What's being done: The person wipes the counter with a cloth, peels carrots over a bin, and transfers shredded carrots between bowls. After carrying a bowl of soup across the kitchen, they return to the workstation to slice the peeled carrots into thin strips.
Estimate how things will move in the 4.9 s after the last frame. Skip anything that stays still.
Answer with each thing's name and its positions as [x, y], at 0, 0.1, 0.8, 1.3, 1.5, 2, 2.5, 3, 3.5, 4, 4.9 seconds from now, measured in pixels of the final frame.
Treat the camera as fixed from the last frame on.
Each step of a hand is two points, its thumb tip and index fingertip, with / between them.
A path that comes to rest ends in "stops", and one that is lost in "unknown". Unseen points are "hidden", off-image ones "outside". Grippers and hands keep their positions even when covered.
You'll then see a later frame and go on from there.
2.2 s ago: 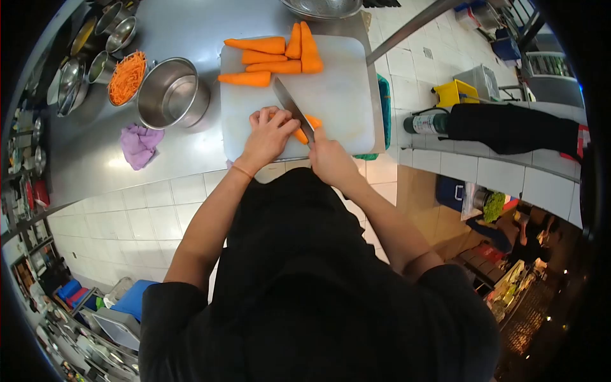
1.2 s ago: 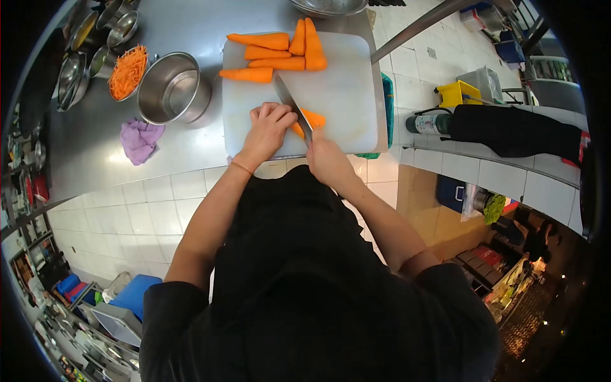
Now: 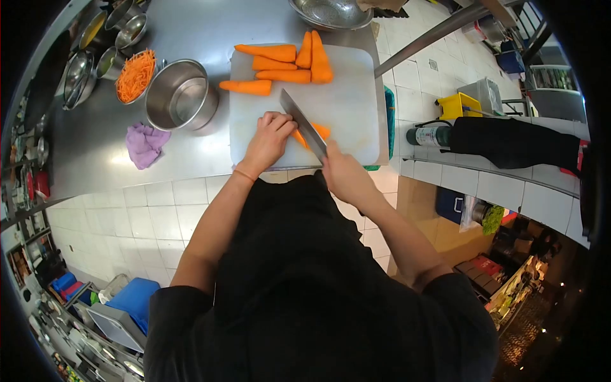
kitchen knife: [305, 127] [300, 127] [295, 118] [301, 130] [291, 118] [291, 118] [288, 124] [284, 117] [286, 118] [282, 117] [288, 136]
carrot in slices and strips: [307, 135] [309, 133] [309, 130] stops
left hand: [287, 132]/[294, 125] [286, 132]/[293, 124] [283, 129]/[289, 122] [280, 128]/[287, 121] [277, 126]/[285, 120] [274, 127]/[282, 120] [275, 124]/[281, 120] [272, 122]/[278, 116] [270, 121]/[277, 115] [270, 123]/[276, 119] [315, 182]/[317, 141]
right hand: [323, 159]/[330, 153] [319, 159]/[321, 153] [314, 147]/[320, 141] [327, 162]/[330, 156] [313, 148]/[316, 142] [316, 147]/[318, 141] [307, 150]/[313, 144] [306, 144]/[309, 139] [309, 148]/[317, 143] [302, 143]/[306, 139] [321, 172]/[327, 161]

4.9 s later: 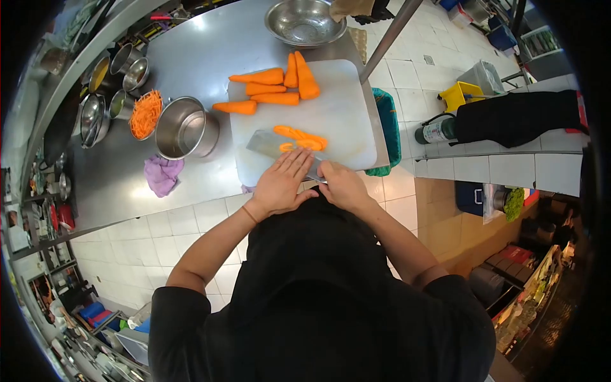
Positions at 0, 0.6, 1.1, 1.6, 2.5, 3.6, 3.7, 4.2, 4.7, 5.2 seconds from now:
kitchen knife: [279, 150] [342, 170] [337, 122] [326, 144] stops
white bowl of soup: hidden hidden hidden [74, 121] [74, 121] [55, 167] [51, 187] [60, 272] [57, 295] [65, 314]
left hand: [315, 190]/[311, 152] [286, 141]/[287, 121] [306, 158]/[309, 134] [190, 207]/[170, 198] [77, 178]/[81, 176] [46, 175]/[55, 159] [44, 192]/[52, 178] [56, 273]/[58, 263] [61, 303]/[60, 294] [70, 322]/[68, 315]
right hand: [322, 181]/[325, 170] [367, 194]/[372, 184] [350, 143]/[358, 133] [198, 202]/[186, 187] [71, 143]/[71, 125] [63, 176]/[57, 152] [58, 199]/[52, 173] [66, 282]/[57, 258] [60, 293]/[53, 282] [65, 310]/[62, 306]

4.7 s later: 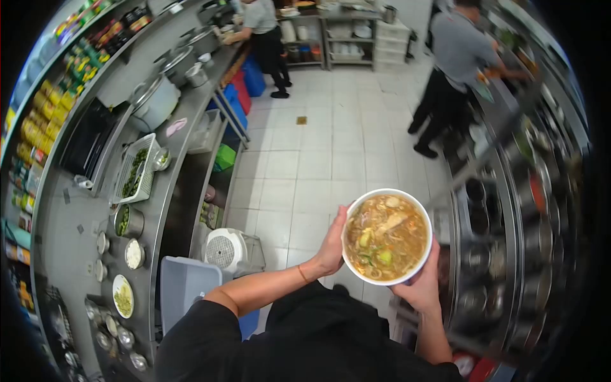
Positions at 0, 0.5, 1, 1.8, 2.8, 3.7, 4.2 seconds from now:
white bowl of soup: [387, 237] [268, 74] [230, 49] [223, 51] hidden hidden hidden
left hand: [340, 203]/[368, 203] [241, 76]/[261, 75] [212, 52]/[223, 52] [208, 55]/[216, 59] [238, 135]/[230, 146] [368, 271]/[378, 265] outside
right hand: [391, 280]/[427, 226] [281, 89]/[289, 66] [240, 53]/[239, 42] [232, 51]/[227, 44] [233, 139]/[225, 153] [311, 381]/outside outside

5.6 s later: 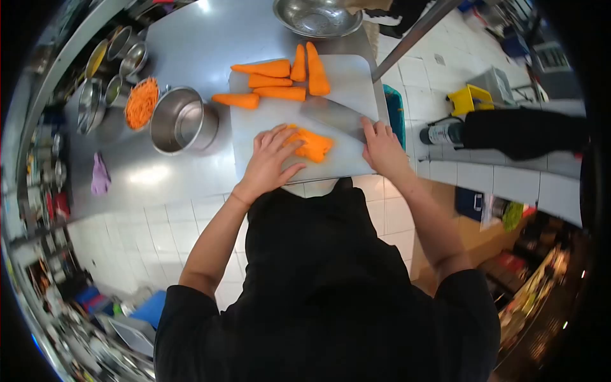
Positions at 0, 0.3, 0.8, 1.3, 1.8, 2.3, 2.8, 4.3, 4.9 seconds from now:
kitchen knife: [340, 118] [358, 125] [336, 141] [352, 156] [344, 144] [350, 146] [349, 147] [311, 137] [286, 125]
left hand: [303, 164]/[302, 140] [325, 161]/[313, 127] [324, 151]/[309, 126] [322, 152]/[305, 122] [312, 154]/[298, 123] [288, 146]/[290, 138] [276, 149]/[284, 137] [308, 146]/[313, 138] [307, 146]/[313, 137]
right hand: [364, 146]/[364, 120] [366, 144]/[369, 120] [369, 157]/[370, 154] [378, 172]/[381, 170] [372, 165]/[378, 161] [371, 164]/[376, 158] [370, 166]/[375, 159] [349, 157]/[352, 150] [338, 152]/[341, 144]

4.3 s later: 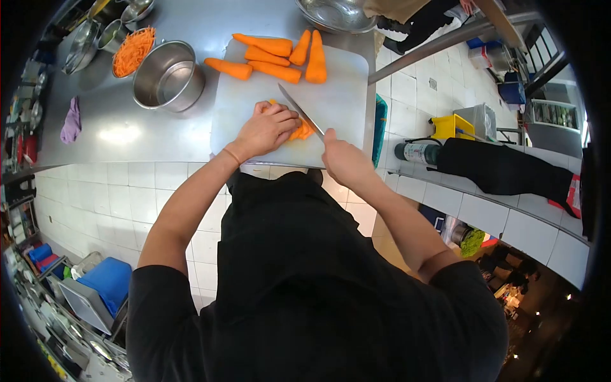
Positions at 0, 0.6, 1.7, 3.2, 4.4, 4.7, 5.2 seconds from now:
kitchen knife: [305, 115] [295, 105] [289, 102] [302, 113] [286, 106] [283, 101] [304, 109]
left hand: [290, 130]/[297, 122] [290, 129]/[297, 121] [288, 128]/[292, 123] [277, 124]/[283, 117] stops
right hand: [329, 150]/[334, 143] [319, 142]/[324, 135] [315, 136]/[316, 126] [323, 146]/[326, 140] [301, 137]/[304, 129] [300, 130]/[301, 121] [320, 143]/[323, 136]

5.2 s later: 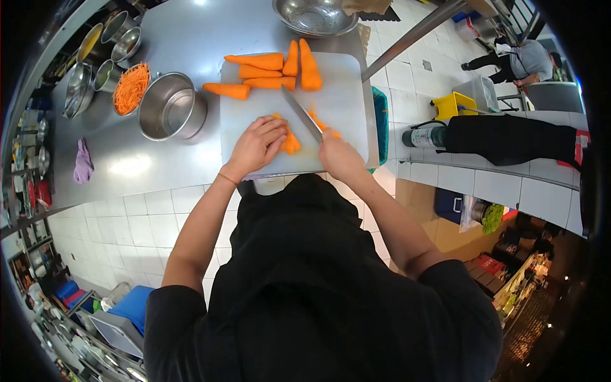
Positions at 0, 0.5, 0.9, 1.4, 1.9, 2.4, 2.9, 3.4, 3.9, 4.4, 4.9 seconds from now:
kitchen knife: [305, 117] [289, 124] [281, 120] [282, 121] [276, 116] [275, 115] [276, 119] [274, 119] [271, 121] [268, 117] [267, 119]
carrot in slices and strips: [292, 138] [298, 135] [298, 134] [297, 132] [297, 130] [299, 129] stops
left hand: [282, 137]/[285, 130] [274, 138]/[281, 128] [273, 139]/[281, 127] [275, 139]/[280, 129] [273, 135]/[276, 126] [272, 145]/[276, 136] [275, 145]/[279, 138] [274, 147]/[278, 138] [261, 144]/[274, 138] stops
right hand: [326, 147]/[328, 139] [313, 161]/[315, 156] [305, 151]/[306, 144] [301, 151]/[301, 142] [301, 140]/[303, 135] [299, 141]/[301, 135] [296, 150]/[297, 146] [293, 151]/[296, 145] [299, 151]/[301, 145] [293, 152]/[295, 145] [288, 151]/[291, 145]

